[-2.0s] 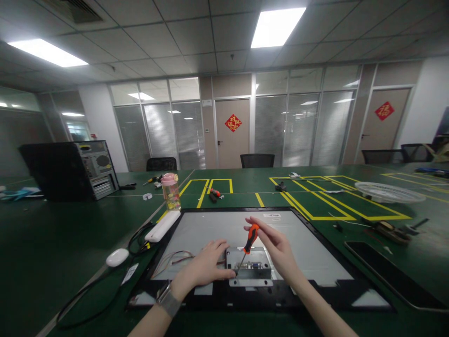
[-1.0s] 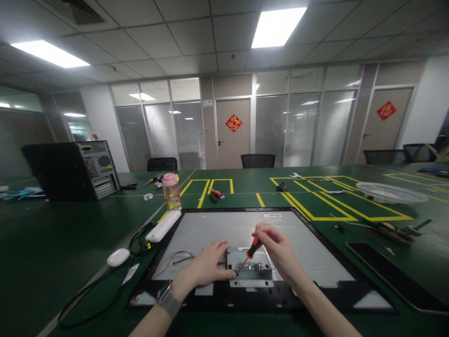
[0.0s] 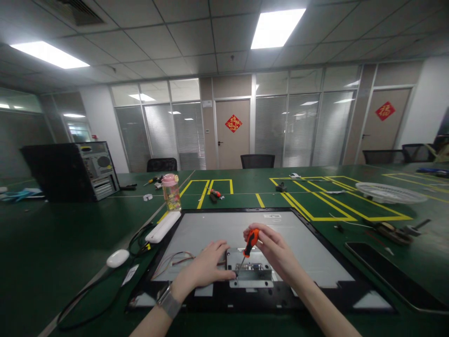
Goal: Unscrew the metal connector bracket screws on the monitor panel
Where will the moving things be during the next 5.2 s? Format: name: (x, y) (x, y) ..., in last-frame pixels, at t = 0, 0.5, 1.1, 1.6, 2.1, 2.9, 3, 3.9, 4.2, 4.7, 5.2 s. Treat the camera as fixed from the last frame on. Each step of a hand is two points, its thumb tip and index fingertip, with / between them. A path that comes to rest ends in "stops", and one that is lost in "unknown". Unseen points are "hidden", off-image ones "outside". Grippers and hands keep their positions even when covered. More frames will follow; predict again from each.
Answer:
right hand: (259, 232)/(249, 229) (259, 230)/(250, 221) (258, 231)/(250, 221) (257, 231)/(249, 222) (256, 231)/(250, 224) (259, 230)/(251, 218) (256, 232)/(251, 221) (256, 231)/(251, 221) (260, 228)/(251, 221) (252, 235)/(249, 224) (260, 229)/(250, 218)

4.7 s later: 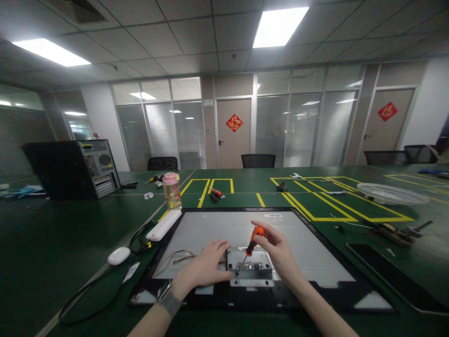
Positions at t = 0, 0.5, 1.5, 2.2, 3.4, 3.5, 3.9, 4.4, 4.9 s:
right hand: (253, 235)/(251, 224) (261, 228)/(251, 218) (259, 231)/(252, 221) (259, 231)/(251, 219) (262, 230)/(251, 220) (263, 228)/(251, 222) (260, 230)/(252, 222) (256, 231)/(252, 225) (257, 230)/(253, 225)

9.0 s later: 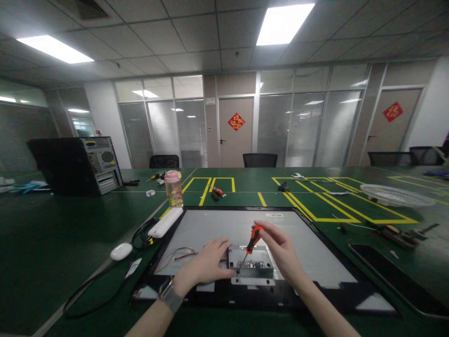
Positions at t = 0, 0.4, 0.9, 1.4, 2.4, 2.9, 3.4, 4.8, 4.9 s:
right hand: (259, 232)/(254, 224) (261, 230)/(253, 222) (262, 237)/(257, 238) (261, 235)/(255, 235) (264, 229)/(253, 221) (260, 230)/(252, 217) (259, 232)/(254, 228) (263, 233)/(256, 225) (264, 230)/(255, 222)

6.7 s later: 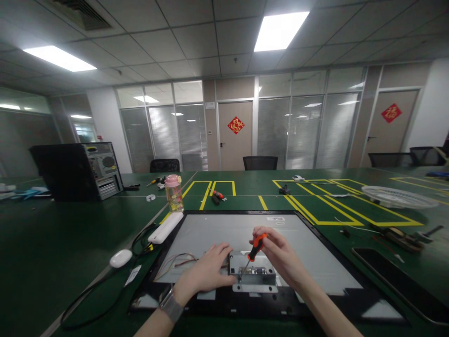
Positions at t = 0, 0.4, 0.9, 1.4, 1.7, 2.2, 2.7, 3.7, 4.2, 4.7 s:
right hand: (263, 238)/(257, 236) (264, 234)/(256, 224) (264, 235)/(255, 229) (266, 236)/(257, 235) (263, 238)/(256, 231) (263, 240)/(256, 235) (266, 235)/(259, 229) (265, 234)/(257, 232) (253, 244)/(252, 227) (251, 250)/(250, 230)

